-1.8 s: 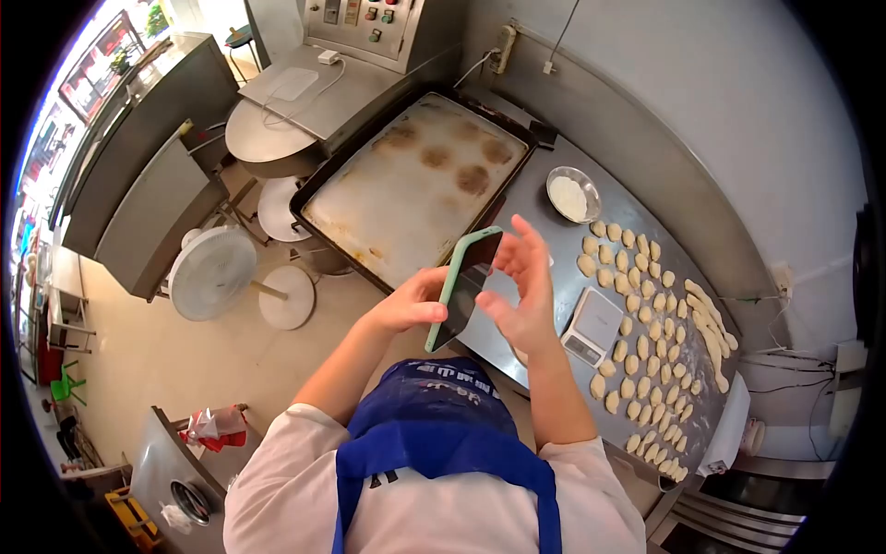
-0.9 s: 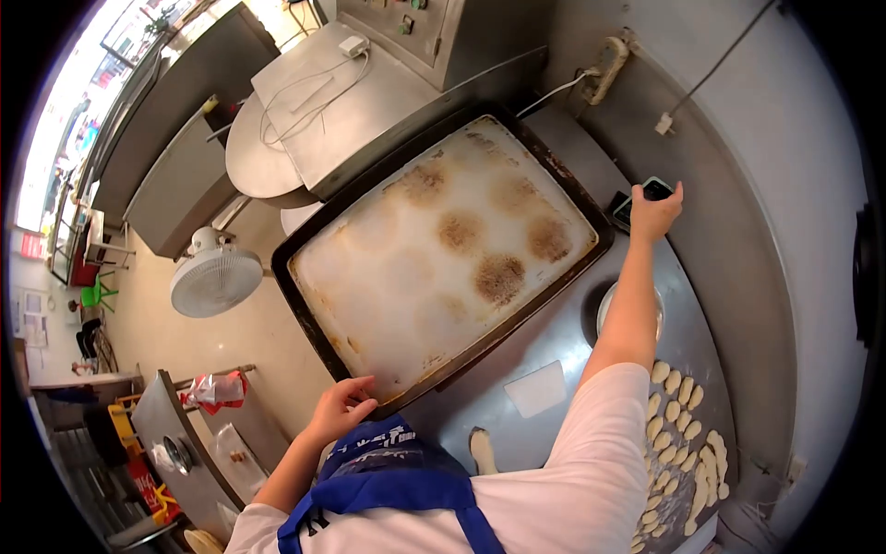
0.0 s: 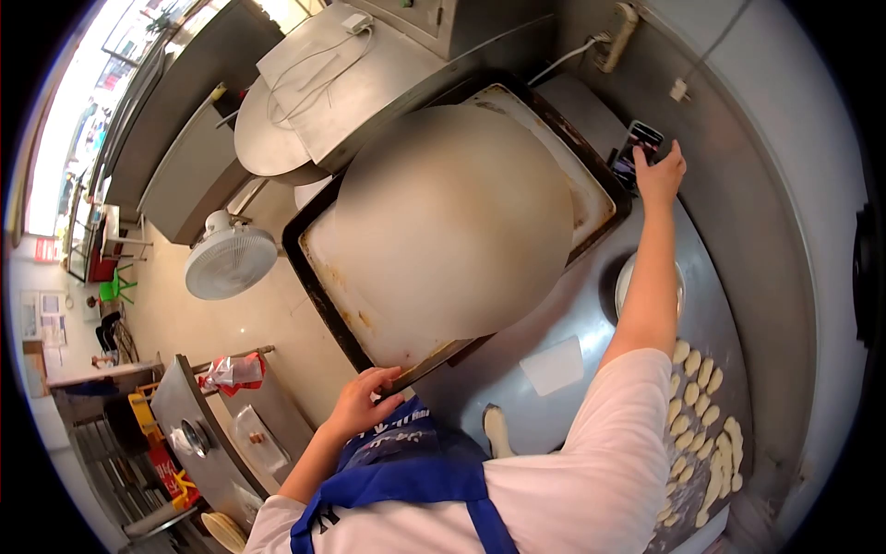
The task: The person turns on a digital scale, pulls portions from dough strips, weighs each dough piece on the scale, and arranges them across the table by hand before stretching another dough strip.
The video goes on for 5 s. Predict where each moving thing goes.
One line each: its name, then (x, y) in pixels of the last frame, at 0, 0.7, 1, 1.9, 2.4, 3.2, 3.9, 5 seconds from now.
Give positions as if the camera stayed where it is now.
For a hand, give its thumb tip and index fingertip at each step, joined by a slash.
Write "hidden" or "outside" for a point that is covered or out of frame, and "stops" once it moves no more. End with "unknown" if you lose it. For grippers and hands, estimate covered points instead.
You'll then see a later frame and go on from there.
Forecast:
smartphone in green case: (642, 143) (638, 161) stops
dough piece: (585, 495) (585, 495) (585, 495) (585, 495) (585, 495) (586, 491) (599, 546) hidden
dough piece: hidden hidden hidden hidden (568, 506) (571, 504) outside hidden
dough piece: (574, 508) (574, 508) (574, 508) (574, 508) (573, 507) (572, 493) outside hidden
dough piece: hidden (596, 509) (596, 509) (596, 509) (596, 509) (592, 503) outside hidden
left hand: (401, 398)/(399, 371) (421, 510)/(435, 498) (470, 518)/(485, 505) (548, 464)/(564, 436) (547, 503)/(567, 502) (564, 506)/(577, 499) (595, 552)/outside outside
right hand: (638, 149)/(674, 140) (540, 500)/(559, 498) (554, 494)/(572, 491) (574, 474)/(590, 477) (565, 516)/(587, 518) (569, 512)/(583, 508) outside outside

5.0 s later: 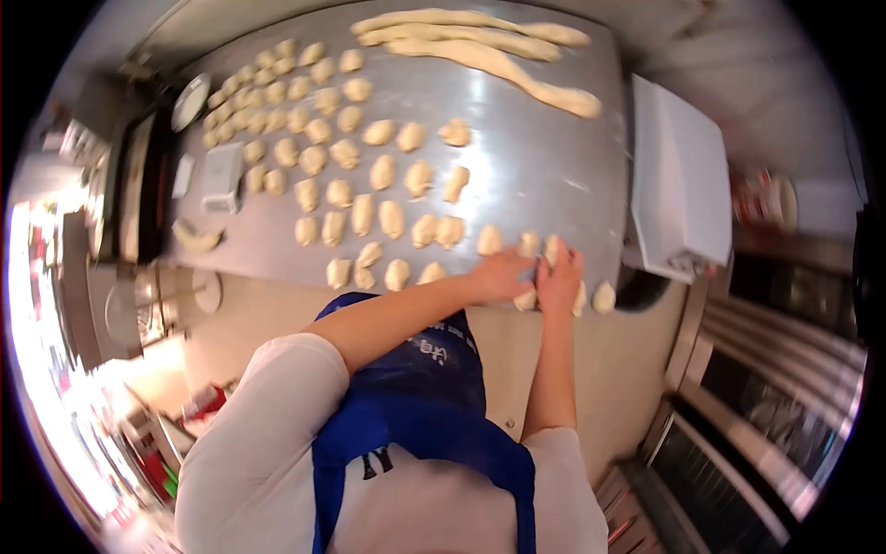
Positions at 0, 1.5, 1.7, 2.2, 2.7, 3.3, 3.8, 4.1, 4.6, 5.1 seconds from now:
dough piece: (255, 179) (264, 171) (259, 180) (332, 246) (475, 232) hidden hidden hidden hidden hidden
dough piece: hidden (283, 201) (291, 197) (581, 251) hidden hidden hidden hidden hidden hidden
dough piece: (455, 133) (455, 133) (455, 133) (455, 133) (455, 133) (455, 133) (529, 166) hidden hidden hidden
left hand: (527, 289)/(531, 264) (251, 177)/(260, 161) (250, 188)/(256, 177) (325, 231)/(347, 241) (478, 231)/(483, 246) (481, 214)/(480, 200) (344, 284)/(347, 277) (322, 277)/(321, 261) (208, 254)/(202, 232) (205, 233)/(195, 211)
right hand: (543, 260)/(563, 239) (279, 209)/(287, 202) (293, 208)/(302, 195) (576, 255)/(591, 255) (554, 234)/(567, 223) (489, 166)/(501, 142) (518, 164)/(539, 149) (530, 179)/(549, 167) (235, 235)/(235, 220) (218, 204)/(233, 179)

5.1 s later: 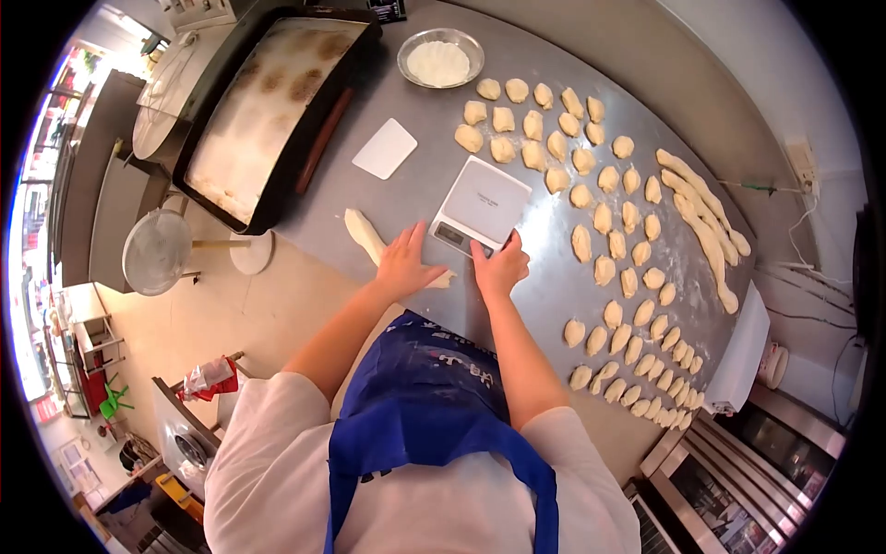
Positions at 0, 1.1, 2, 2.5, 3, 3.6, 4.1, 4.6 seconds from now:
dough strip: (386, 256) (391, 252) (414, 276) (403, 275) (395, 264) (423, 277) (428, 284) (429, 275)
dough piece: hidden hidden hidden hidden (448, 253) (488, 197) (488, 197) (480, 195)
left hand: (442, 273)/(421, 226) (393, 268)/(393, 251) (436, 305)/(429, 293) (453, 300)/(452, 289) (441, 288)/(447, 269) (429, 297)/(428, 276) (437, 305)/(442, 289) (448, 296)/(448, 275)
right hand: (475, 245)/(513, 230) (414, 279)/(422, 268) (457, 301)/(462, 290) (465, 287)/(468, 286) (430, 257)/(446, 232) (446, 290)/(450, 277) (459, 297)/(461, 292) (485, 203)/(487, 180)

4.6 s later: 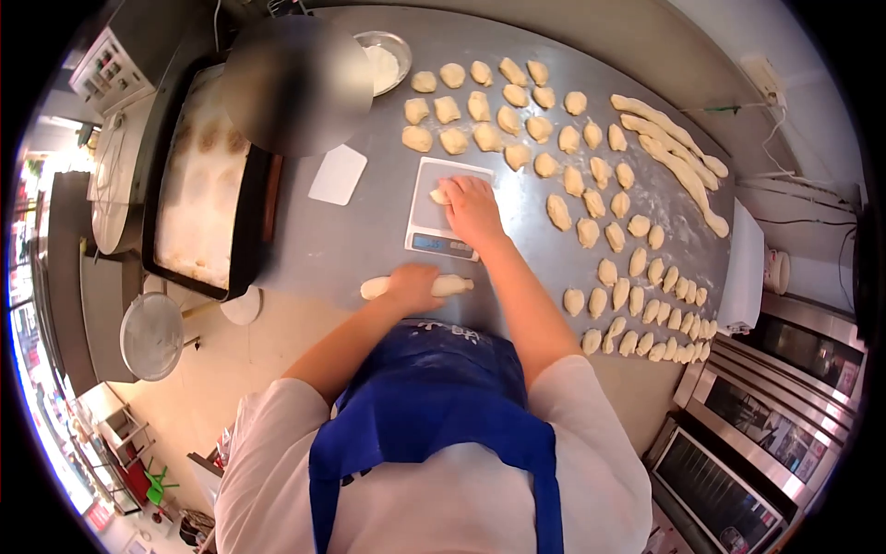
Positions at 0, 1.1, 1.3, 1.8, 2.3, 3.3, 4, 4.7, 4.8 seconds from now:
dough piece: (443, 195) (528, 186) stops
dough piece: hidden hidden hidden (434, 216) (452, 204) hidden (513, 198) (513, 214) (513, 214)
dough piece: hidden hidden hidden hidden hidden (431, 222) (459, 177) stops
left hand: (440, 302)/(434, 281) (447, 300)/(439, 296) (429, 289)/(426, 280) (421, 290)/(418, 265) (429, 287)/(433, 276) (442, 278)/(427, 254) (417, 292)/(415, 272) (440, 301)/(435, 285) (435, 308)/(431, 295)
right hand: (450, 202)/(446, 180) (449, 284)/(454, 279) (446, 281)/(451, 277) (428, 227)/(419, 198) (437, 289)/(432, 268) (417, 229)/(428, 194) (506, 207)/(518, 195) (444, 291)/(436, 271) (446, 296)/(440, 282)

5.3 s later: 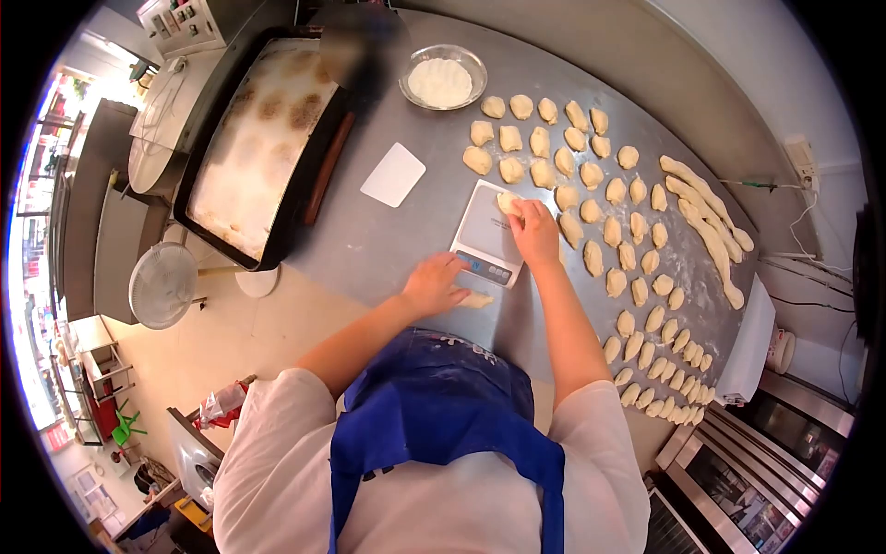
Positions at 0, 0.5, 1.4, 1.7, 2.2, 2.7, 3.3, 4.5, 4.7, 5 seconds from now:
dough strip: (464, 298) (457, 299) (453, 297) (457, 301) (461, 300) (470, 315) (449, 309) (438, 300) (451, 303) (448, 315)
dough piece: (508, 204) (502, 217) (490, 240) (492, 241) (608, 308) stops
left hand: (464, 295)/(464, 266) (480, 284)/(496, 263) (475, 313)/(473, 294) (470, 315)/(474, 297) (456, 311)/(464, 289) (485, 322)/(484, 309) (475, 321)/(468, 317) (453, 307)/(449, 293) (460, 316)/(457, 303) (463, 335)/(456, 331)
right hand: (509, 215)/(514, 204) (486, 285)/(495, 285) (487, 296)/(487, 300) (495, 249)/(507, 238) (602, 306)/(615, 304) (478, 322)/(472, 293) (478, 307)/(482, 304) (449, 307)/(445, 283) (463, 313)/(463, 293) (465, 318)/(466, 312)

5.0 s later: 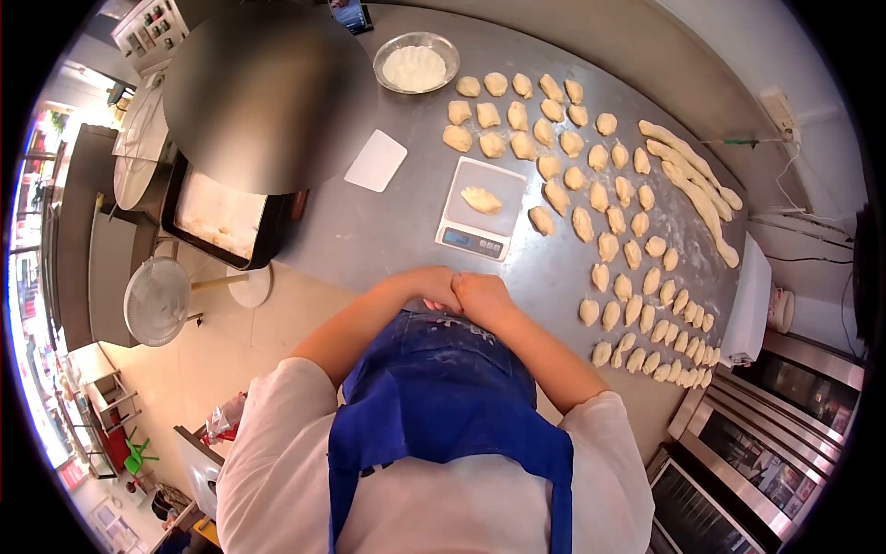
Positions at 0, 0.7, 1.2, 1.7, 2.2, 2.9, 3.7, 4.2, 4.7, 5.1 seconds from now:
dough strip: (443, 291) (457, 280) (455, 271) (455, 271) (455, 271) (459, 255) (485, 200) stops
dough piece: (480, 199) (480, 199) (478, 199) (434, 215) (391, 232) (398, 231) (409, 234) (519, 259) (562, 252) (575, 260)
dough piece: hidden (496, 176) (505, 184) (505, 184) (505, 184) (501, 184) (585, 258) stops
left hand: (460, 310)/(452, 307) (462, 298)/(461, 266) (459, 268)/(459, 237) (455, 279)/(457, 260) (434, 265)/(431, 228) (462, 261)/(456, 250) (408, 247)/(408, 220) (501, 269)/(506, 271) (442, 272)/(445, 265) (552, 261)/(554, 251)
right hand: (460, 293)/(461, 287) (485, 189)/(495, 166) (489, 207)/(497, 198) (460, 268)/(467, 268) (491, 267)/(490, 271) (500, 198)/(507, 178) (591, 262)/(594, 259) (514, 265)/(527, 247) (542, 277)/(560, 260) (645, 321)/(661, 313)

